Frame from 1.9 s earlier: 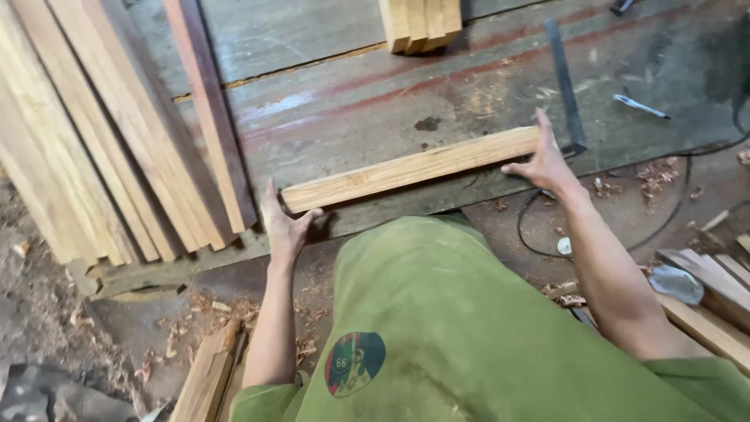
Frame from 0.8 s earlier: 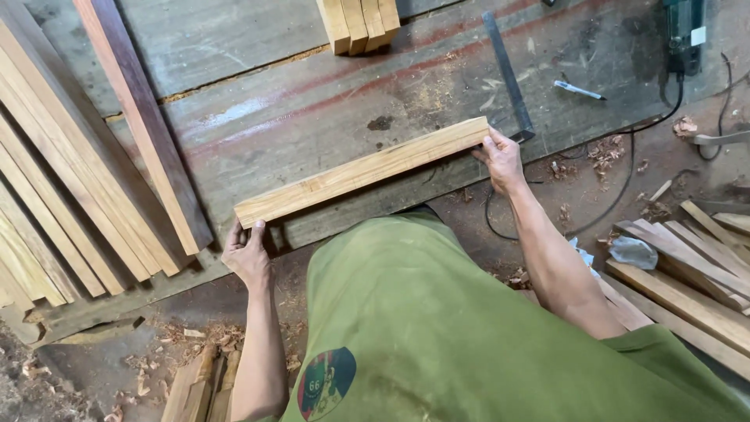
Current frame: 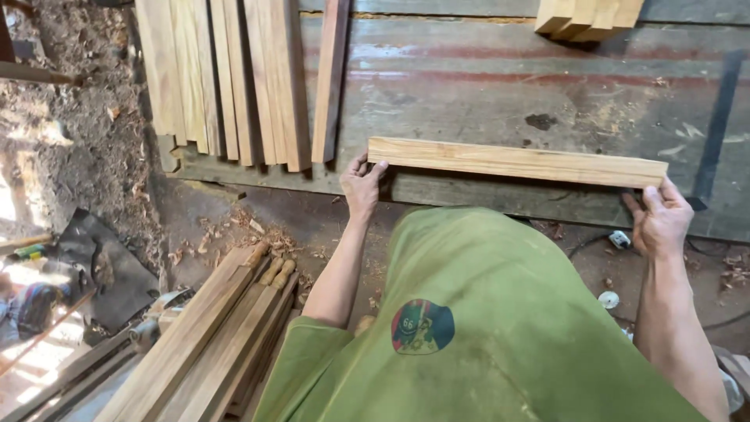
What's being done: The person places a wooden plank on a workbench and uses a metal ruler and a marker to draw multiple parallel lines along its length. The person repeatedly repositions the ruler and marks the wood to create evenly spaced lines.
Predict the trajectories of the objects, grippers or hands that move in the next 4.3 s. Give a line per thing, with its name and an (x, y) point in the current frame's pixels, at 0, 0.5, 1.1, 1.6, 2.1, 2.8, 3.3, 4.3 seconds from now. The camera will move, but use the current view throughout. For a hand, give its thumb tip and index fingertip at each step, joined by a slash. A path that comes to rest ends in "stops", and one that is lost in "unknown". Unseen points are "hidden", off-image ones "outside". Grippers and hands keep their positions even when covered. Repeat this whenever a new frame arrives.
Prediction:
light wooden plank bundle: (516, 162) (510, 163) (498, 160) (504, 170) (491, 176) (534, 155) stops
metal try square: (717, 129) (717, 129) (717, 129) (717, 129) (666, 98) (716, 71) (590, 148) (587, 152)
white marker pen: outside outside outside outside outside outside outside (717, 215)
left hand: (385, 163)/(372, 149) (383, 163)/(370, 149) (379, 162)/(368, 148) (387, 173)/(353, 162) (514, 192)/(526, 135) (664, 123)/(669, 121) (579, 155)/(588, 142) (580, 159)/(583, 145)
right hand: (645, 187)/(652, 165) (644, 187)/(650, 168) (641, 186)/(650, 166) (632, 195)/(649, 177) (651, 165)/(674, 161) (724, 162)/(727, 158) outside (712, 216)/(714, 218)

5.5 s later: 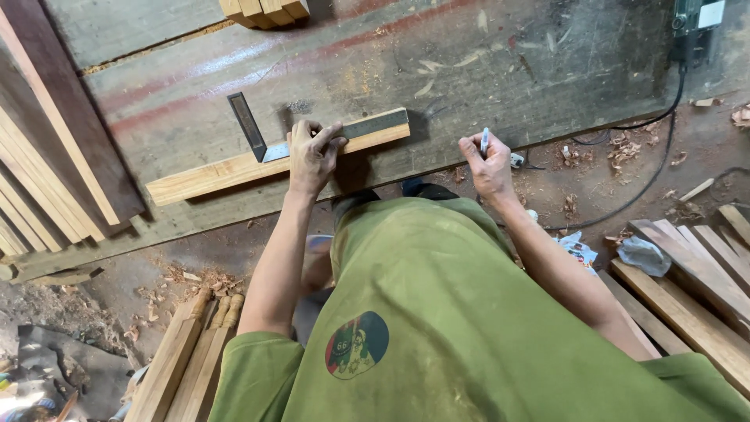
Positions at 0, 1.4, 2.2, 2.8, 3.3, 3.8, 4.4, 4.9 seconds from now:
metal try square: (337, 134) (384, 59) (387, 58) (383, 55) (385, 56) (382, 50) (402, 67) (418, 87)
white marker pen: (484, 143) (426, 136) (424, 136) (424, 135) (431, 134) (451, 145) (429, 170) (435, 181)
left hand: (347, 139)/(340, 127) (385, 163)/(400, 132) (384, 163)/(401, 131) (382, 163)/(399, 130) (386, 161)/(401, 131) (388, 134)/(411, 120) (361, 181)/(361, 144) outside
right hand: (463, 138)/(465, 149) (403, 143)/(400, 145) (404, 139)/(404, 143) (418, 135)/(413, 119) (424, 134)/(420, 122) (441, 144)/(449, 162) (417, 157)/(416, 162) (423, 168)/(427, 171)

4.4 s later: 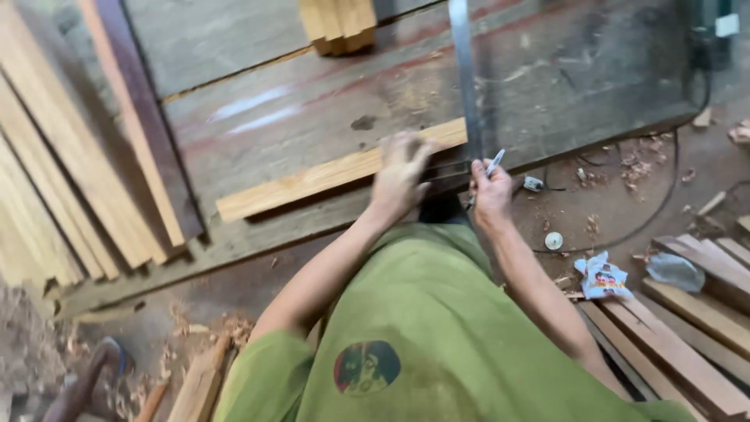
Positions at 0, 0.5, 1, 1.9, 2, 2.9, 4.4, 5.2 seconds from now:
metal try square: (466, 75) (480, 93) (473, 73) (420, 79) (418, 74) (436, 76) (438, 83) (433, 76)
white marker pen: (489, 171) (495, 182) (494, 169) (454, 162) (452, 161) (467, 152) (487, 146) (476, 121)
left hand: (428, 184)/(433, 145) (415, 411)/(414, 413) (452, 373)/(451, 363) (421, 182)/(438, 137) (418, 180)/(437, 140) (425, 172)/(446, 140) (427, 170)/(447, 142) (428, 164)/(446, 143)
right hand: (475, 161)/(475, 166) (482, 171)/(485, 174) (483, 154)/(486, 162) (438, 157)/(436, 158) (438, 155)/(436, 157) (452, 145)/(447, 149) (478, 146)/(470, 153) (470, 124)/(471, 111)

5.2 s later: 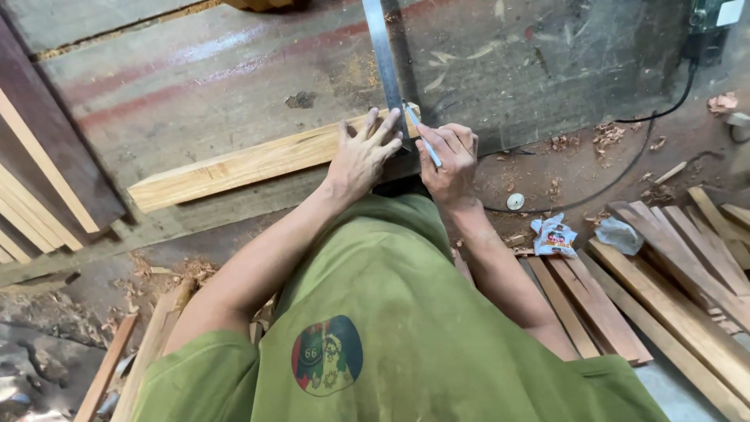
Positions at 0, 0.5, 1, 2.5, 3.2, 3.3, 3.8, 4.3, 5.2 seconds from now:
light wooden plank bundle: (275, 157) (275, 157) (275, 157) (288, 150) (293, 166) (297, 178) (304, 185) (311, 180) (305, 198)
metal try square: (384, 61) (387, 67) (386, 68) (492, 73) (486, 81) (486, 81) (486, 81) (486, 81) (493, 91)
white marker pen: (423, 137) (428, 156) (426, 142) (501, 148) (424, 126) (426, 142) (432, 154) (453, 153) (500, 169)
left hand: (378, 160)/(398, 139) (380, 159)/(400, 140) (378, 160)/(399, 141) (229, 197)/(224, 151) (165, 203)/(171, 194) (171, 212)/(176, 201) (192, 224)/(194, 207) (191, 226)/(193, 207) (339, 209)/(335, 177)
right hand: (416, 140)/(418, 125) (421, 161)/(421, 147) (419, 148)/(420, 133) (491, 138)/(491, 148) (403, 134)/(396, 128) (409, 151)/(399, 139) (412, 168)/(402, 154) (418, 168)/(443, 128) (490, 159)/(502, 159)

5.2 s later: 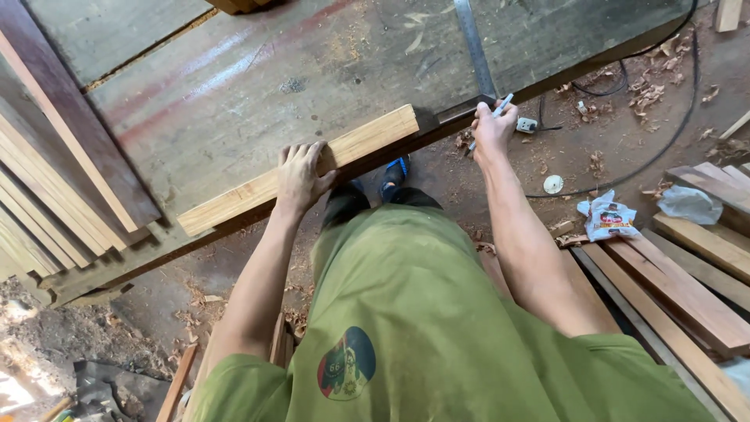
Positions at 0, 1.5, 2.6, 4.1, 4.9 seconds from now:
metal try square: (473, 40) (350, 82) (353, 83) stops
white marker pen: (495, 115) (395, 166) (397, 157) (387, 143) (388, 139)
left hand: (335, 177)/(325, 143) (365, 177)/(372, 140) (363, 170)/(373, 141) (361, 167)/(375, 143) (360, 163)/(375, 142)
right hand: (481, 105)/(496, 104) (377, 152)/(378, 156) (379, 146)/(378, 147) (383, 155)/(381, 136) (383, 150)/(381, 131)

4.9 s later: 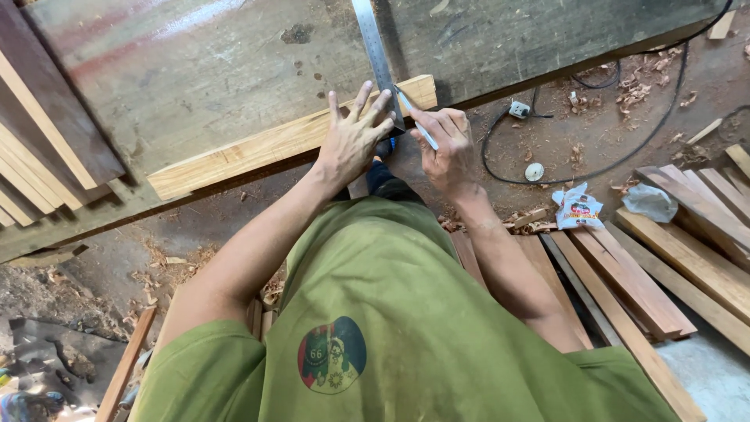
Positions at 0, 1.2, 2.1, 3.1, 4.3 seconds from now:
white marker pen: (417, 120) (398, 148) (402, 144) (403, 143) (411, 117)
left hand: (374, 140)/(394, 119) (356, 154)/(383, 121) (361, 154)/(386, 121) (362, 154)/(386, 121) (369, 152)/(385, 120)
right hand: (411, 132)/(410, 110) (383, 133)/(381, 135) (388, 126)/(385, 131) (389, 127)/(384, 131) (405, 131)/(405, 110)

